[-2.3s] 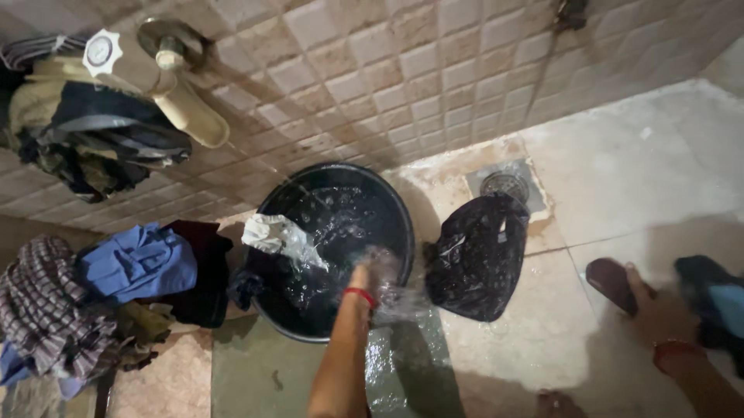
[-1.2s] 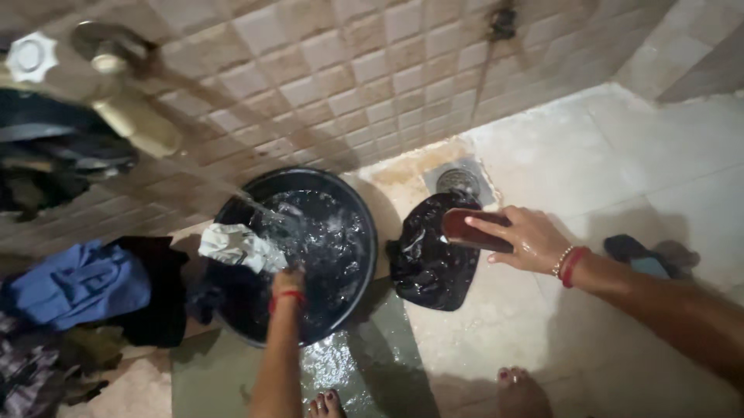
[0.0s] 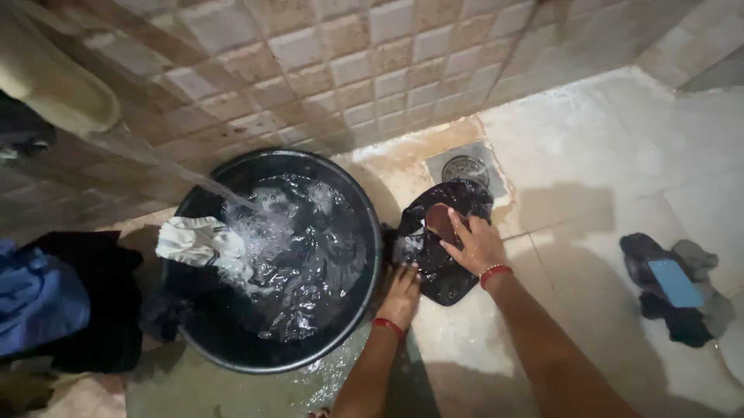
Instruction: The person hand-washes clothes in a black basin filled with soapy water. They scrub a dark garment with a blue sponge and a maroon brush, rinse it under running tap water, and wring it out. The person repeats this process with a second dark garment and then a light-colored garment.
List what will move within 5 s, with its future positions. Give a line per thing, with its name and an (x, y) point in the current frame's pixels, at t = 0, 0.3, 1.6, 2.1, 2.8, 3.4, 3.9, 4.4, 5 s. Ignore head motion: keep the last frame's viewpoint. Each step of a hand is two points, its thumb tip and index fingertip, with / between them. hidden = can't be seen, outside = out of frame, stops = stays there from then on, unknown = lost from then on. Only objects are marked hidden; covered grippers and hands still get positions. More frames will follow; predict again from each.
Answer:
maroon scrub brush: (449, 228) (450, 260) (453, 230) (445, 249) (430, 283) (461, 213) (441, 203) (443, 202) (466, 214)
dark briefs with lettered waistband: (442, 246) (438, 262) (436, 272) (437, 274) (440, 263) (439, 276) (445, 275) (445, 277) (442, 271)
left hand: (415, 295)/(418, 280) (402, 337)/(410, 324) (413, 376)/(416, 339) stops
right hand: (445, 244)/(450, 210) (445, 280)/(456, 243) (440, 256)/(451, 222) (435, 272)/(445, 238) (420, 298)/(411, 276) (446, 234)/(451, 201) (429, 223)/(429, 202) (430, 216)/(429, 189) (454, 238)/(463, 206)

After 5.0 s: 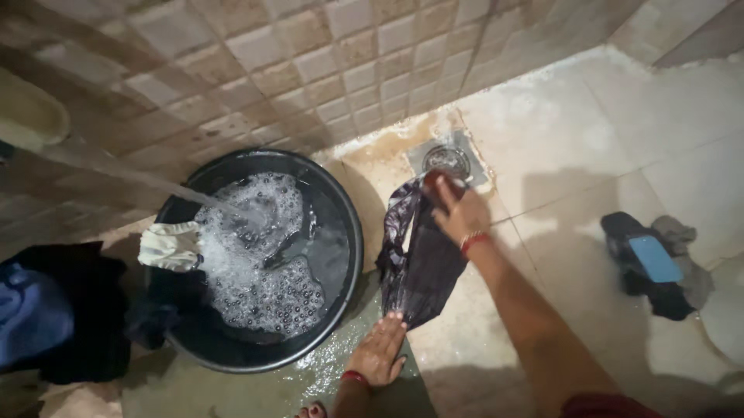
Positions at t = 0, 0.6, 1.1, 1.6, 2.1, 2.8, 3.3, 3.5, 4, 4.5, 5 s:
maroon scrub brush: (443, 193) (422, 259) (418, 250) (416, 246) (482, 204) (570, 259) stops
dark briefs with lettered waistband: (423, 253) (430, 242) (429, 242) (432, 239) (428, 243) (417, 240) (424, 253) (429, 242) (413, 245) (421, 290) (426, 278)
left hand: (401, 358)/(401, 322) (402, 355)/(402, 318) (401, 357)/(399, 319) (402, 356)/(401, 318) (418, 313)/(412, 314) (234, 234)/(275, 225) (397, 221)/(392, 204) (426, 312)/(415, 282) (423, 292)/(416, 263) (418, 287)/(407, 256) (430, 287)/(419, 261)
right hand: (433, 219)/(440, 186) (421, 263)/(428, 234) (406, 258)/(414, 245) (405, 253)/(420, 224) (466, 225)/(478, 189) (429, 252)/(443, 218) (433, 233)/(440, 211) (422, 305)/(420, 273) (424, 292)/(422, 261) (423, 289)/(424, 255) (422, 305)/(430, 258)

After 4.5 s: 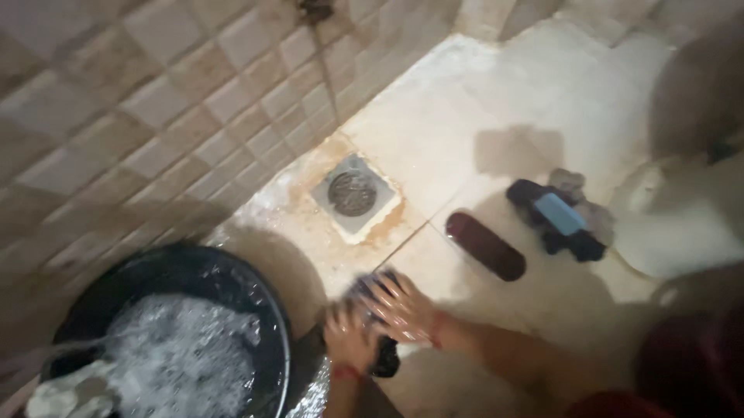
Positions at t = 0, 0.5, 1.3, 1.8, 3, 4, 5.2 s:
dark briefs with lettered waistband: (374, 320) (373, 309) (348, 250) (369, 262) (375, 264) (390, 308) (178, 383)
left hand: (374, 317)/(353, 291) (379, 317)/(360, 295) (337, 304)/(338, 288) (220, 363)/(248, 347) (392, 332)/(382, 315) (396, 323)/(383, 309) (187, 406)/(159, 407)
right hand: (374, 321)/(362, 288) (382, 334)/(372, 286) (399, 291)/(389, 262) (380, 320)/(367, 279) (399, 326)/(385, 300) (392, 317)/(379, 292) (442, 292)/(415, 273)

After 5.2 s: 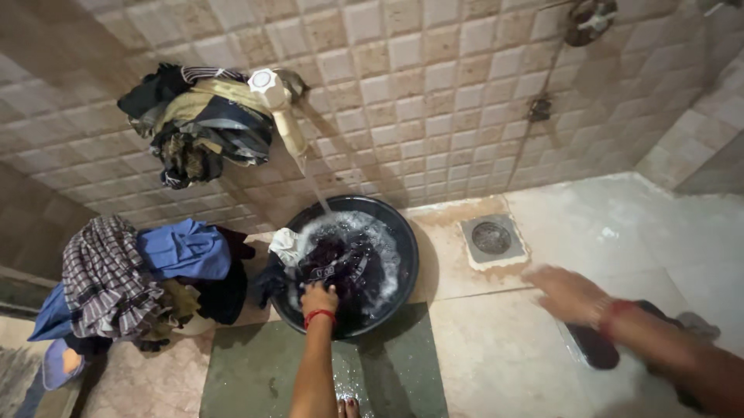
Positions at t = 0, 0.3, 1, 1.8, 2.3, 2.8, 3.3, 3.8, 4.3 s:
dark briefs with lettered waistband: (341, 267) (331, 264) (351, 286) (284, 289) hidden hidden hidden hidden hidden
dark purple shorts: (653, 319) (653, 319) (653, 319) (653, 319) (653, 319) (674, 325) (692, 358) outside (608, 354)
left hand: (339, 280)/(323, 273) (360, 270)/(340, 269) (363, 302)/(368, 298) (319, 293)/(313, 287) (433, 309)/(421, 283) (427, 309)/(420, 282) (431, 315)/(421, 287) (443, 314)/(436, 289) (501, 313)/(489, 285)
right hand: (538, 297)/(524, 279) (545, 323)/(536, 300) (535, 356)/(529, 345) (544, 354)/(539, 345) (597, 328)/(594, 315) (639, 356)/(653, 341) (679, 329)/(686, 335) outside (553, 332)/(550, 314)

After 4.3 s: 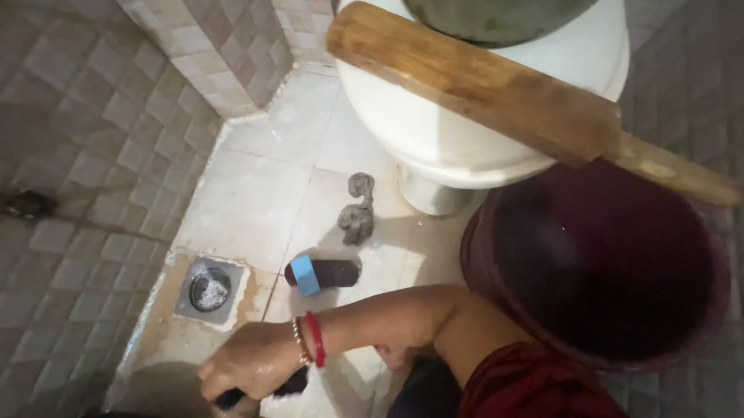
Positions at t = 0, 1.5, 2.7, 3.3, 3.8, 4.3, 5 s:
dark purple shorts: (270, 387) (213, 372) (165, 367) (295, 347) (288, 352) (298, 350) (272, 393)
blue soap bar: (305, 275) (305, 275) (305, 275) (312, 271) (336, 296) (333, 292) (292, 342)
left hand: (255, 359)/(222, 353) outside outside (294, 414)/(281, 399) (262, 391)/(256, 387) (287, 353)/(281, 352) outside/(208, 401)
right hand: (239, 403)/(223, 393) (252, 300)/(244, 292) (226, 276)/(212, 281) (339, 279)/(319, 256) (354, 287)/(328, 280) (346, 284)/(332, 281) (287, 361)/(262, 344)

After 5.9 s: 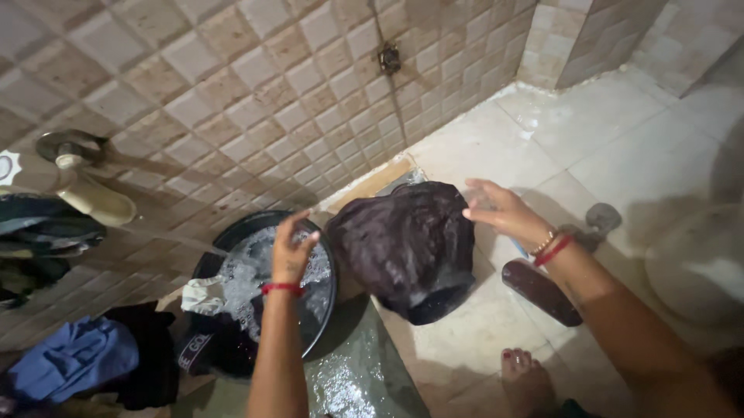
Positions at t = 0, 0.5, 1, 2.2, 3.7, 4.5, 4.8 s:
dark purple shorts: (403, 250) (424, 256) (425, 262) (419, 278) (405, 249) (408, 261) (411, 262)
blue soap bar: (522, 247) (497, 262) (392, 279) (379, 245) (471, 252) (398, 241) (384, 283)
left hand: (313, 241)/(307, 228) (310, 263)/(323, 256) (398, 325)/(400, 312) (394, 347)/(394, 322) (378, 304)/(378, 301) (387, 355)/(392, 328) (386, 355)/(391, 329)
right hand: (470, 216)/(464, 200) (471, 246)/(467, 233) (395, 289)/(384, 273) (383, 256)/(376, 246) (464, 269)/(456, 261) (391, 263)/(391, 242) (390, 289)/(383, 285)

